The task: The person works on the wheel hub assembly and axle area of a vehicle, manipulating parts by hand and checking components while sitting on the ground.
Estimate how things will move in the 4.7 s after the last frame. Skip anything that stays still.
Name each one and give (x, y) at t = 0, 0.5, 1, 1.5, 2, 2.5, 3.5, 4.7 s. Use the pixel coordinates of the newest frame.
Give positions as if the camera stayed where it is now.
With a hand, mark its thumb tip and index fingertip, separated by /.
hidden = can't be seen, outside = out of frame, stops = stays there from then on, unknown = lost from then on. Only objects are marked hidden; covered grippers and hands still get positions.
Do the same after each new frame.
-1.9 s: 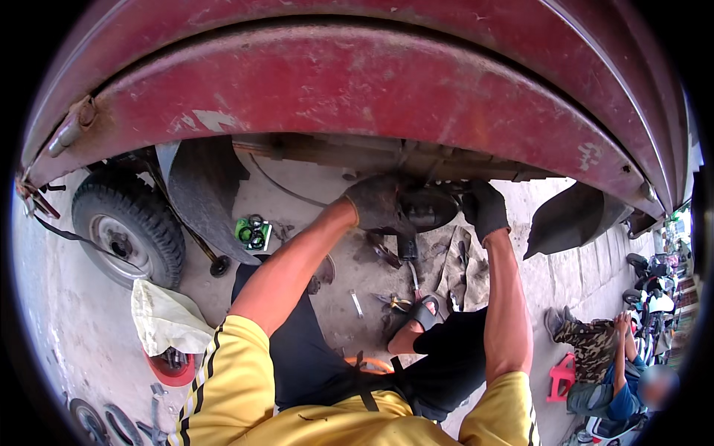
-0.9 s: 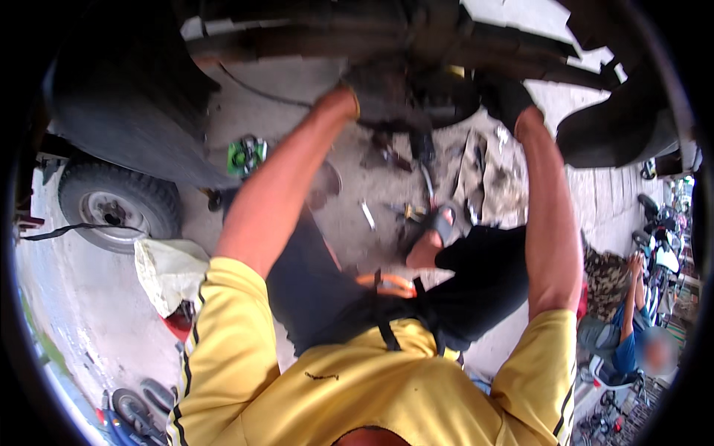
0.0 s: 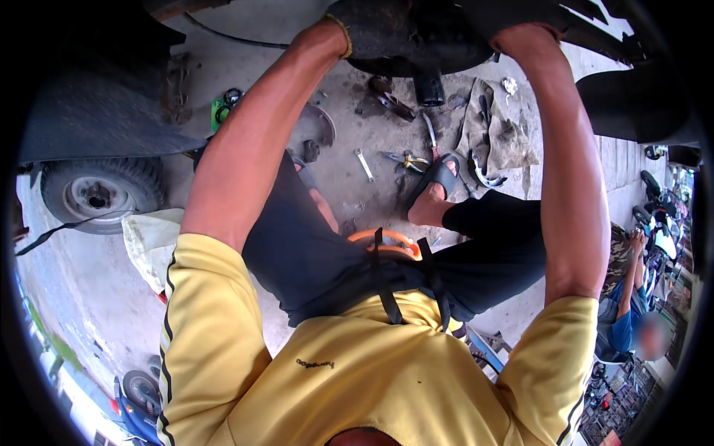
small metal wrench: hidden hidden (492, 40) (469, 20) (470, 21) (467, 22) hidden hidden
left hand: (435, 65)/(457, 18) (424, 69)/(417, 20) (420, 66)/(399, 25) (426, 71)/(405, 27) (431, 74)/(405, 34) (421, 70)/(408, 25) (428, 68)/(433, 24) (409, 51)/(427, 0)
right hand: outside outside (507, 28)/(507, 13) (495, 17)/(481, 25) (487, 19)/(482, 27) (484, 24)/(480, 23) outside (479, 18)/(468, 23)

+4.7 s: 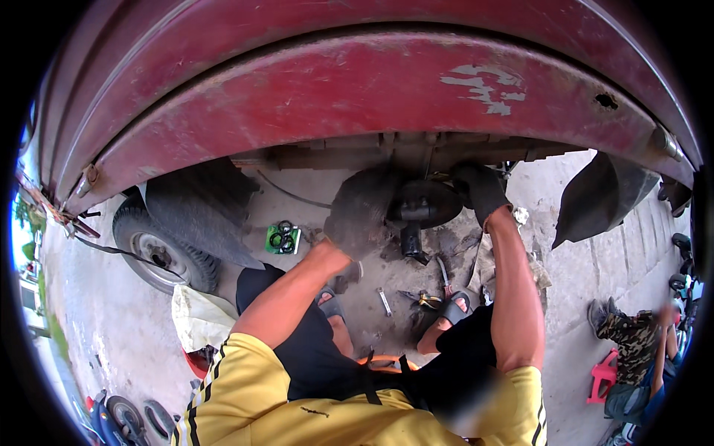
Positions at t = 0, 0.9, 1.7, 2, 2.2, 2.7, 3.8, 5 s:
small metal wrench: hidden hidden (461, 176) (445, 177) (440, 176) (443, 174) (443, 177) hidden
left hand: (397, 213)/(401, 174) (413, 210)/(420, 214) (413, 237)/(398, 222) (413, 212)/(399, 172) (414, 226)/(408, 187) (410, 220)/(418, 181) (407, 224)/(412, 189) (434, 207)/(441, 175)
right hand: (460, 170)/(454, 176) (460, 168)/(456, 173) (480, 164)/(480, 167) (457, 168)/(459, 176) (455, 161)/(458, 171) (464, 167)/(468, 176) (463, 162)/(462, 170) (446, 157)/(457, 145)

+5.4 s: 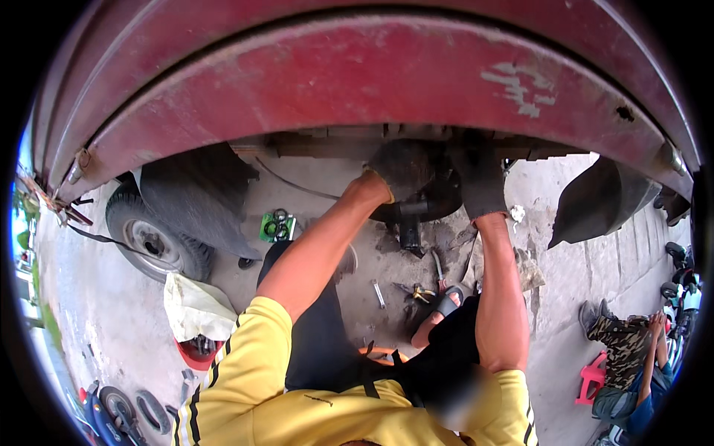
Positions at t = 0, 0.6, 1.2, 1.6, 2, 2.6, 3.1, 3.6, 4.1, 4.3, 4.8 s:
left hand: (436, 165)/(441, 152) (399, 162)/(396, 137) (398, 166)/(402, 149) (390, 164)/(403, 152) (368, 190)/(383, 175) (364, 174)/(377, 160) (417, 169)/(425, 154) (424, 167)/(436, 149) (415, 167)/(419, 153) (413, 165)/(420, 153) (414, 172)/(421, 160)
right hand: (457, 148)/(467, 135) (450, 178)/(450, 159) (405, 204)/(414, 201) (408, 203)/(402, 202) (408, 204)/(401, 200) (400, 203)/(394, 203) (399, 203)/(393, 204) (398, 202)/(392, 205) (402, 202)/(397, 201) stops

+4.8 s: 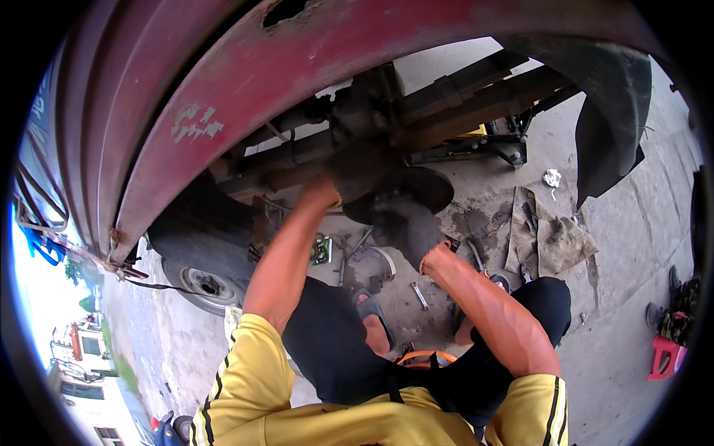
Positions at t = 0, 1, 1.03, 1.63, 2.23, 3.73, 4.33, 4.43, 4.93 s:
left hand: (392, 172)/(400, 158) (377, 170)/(380, 154) (384, 169)/(387, 152) (399, 170)/(400, 158) (375, 176)/(383, 166) (388, 168)/(386, 150) (368, 181)/(378, 167) (360, 185)/(371, 172) (344, 192)/(350, 176)

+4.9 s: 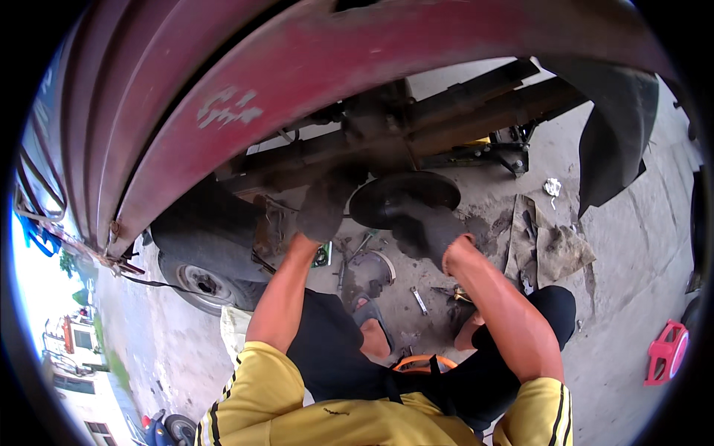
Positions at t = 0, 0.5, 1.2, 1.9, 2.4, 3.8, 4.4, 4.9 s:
left hand: (346, 194)/(353, 178) (375, 210)/(379, 177) (398, 223)/(392, 187) (397, 219)/(399, 191) (394, 225)/(391, 187) (402, 223)/(400, 181) (401, 223)/(403, 180) (396, 215)/(395, 171)
right hand: (399, 205)/(394, 214) (403, 188)/(410, 174) (450, 143)/(452, 151) (456, 160)/(457, 162) (452, 164)/(456, 163) (456, 162)/(458, 160) (426, 141)/(435, 134) (382, 154)/(387, 135)

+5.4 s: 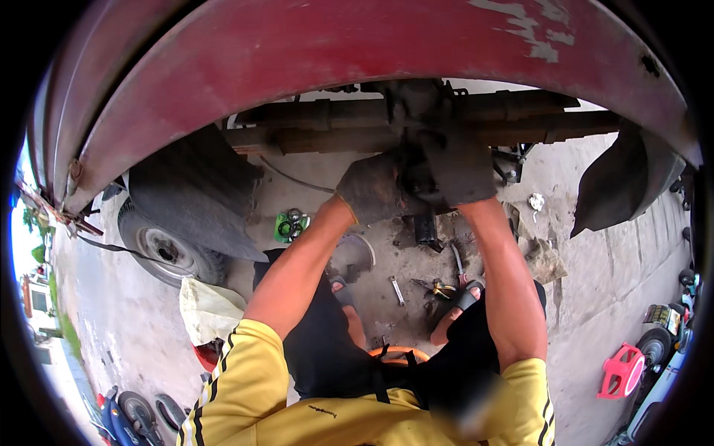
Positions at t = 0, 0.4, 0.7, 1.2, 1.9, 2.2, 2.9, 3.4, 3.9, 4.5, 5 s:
left hand: (422, 203)/(425, 160) (422, 197)/(424, 160) (392, 164)/(399, 155) (388, 167)/(398, 162) (374, 185)/(395, 174) (368, 173)/(382, 168) (369, 198)/(380, 184) (425, 215)/(425, 205) (450, 206)/(447, 207) (445, 254)/(441, 242) (400, 157)/(398, 147)
right hand: (424, 141)/(430, 118) (412, 145)/(409, 123) (423, 149)/(420, 133) (438, 195)/(436, 205) (446, 189)/(423, 196) (445, 188)/(420, 195) (474, 183)/(475, 179) unknown

